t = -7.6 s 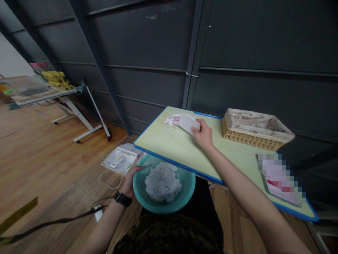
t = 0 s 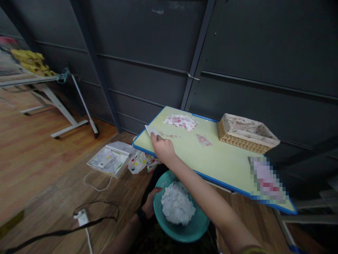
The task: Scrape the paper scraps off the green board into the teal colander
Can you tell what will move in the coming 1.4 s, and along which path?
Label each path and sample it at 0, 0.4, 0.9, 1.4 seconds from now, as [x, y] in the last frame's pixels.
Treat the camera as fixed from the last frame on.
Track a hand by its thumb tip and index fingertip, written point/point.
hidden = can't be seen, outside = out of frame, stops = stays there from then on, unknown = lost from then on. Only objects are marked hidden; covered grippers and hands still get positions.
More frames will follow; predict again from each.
white plastic scraper: [149, 132] [189, 133] [209, 122] [204, 122]
teal colander: [181, 206] [180, 203] [179, 202] [176, 201]
right hand: [157, 143]/[152, 134] [194, 145]/[191, 134] [214, 127]/[215, 119] [210, 128]/[210, 121]

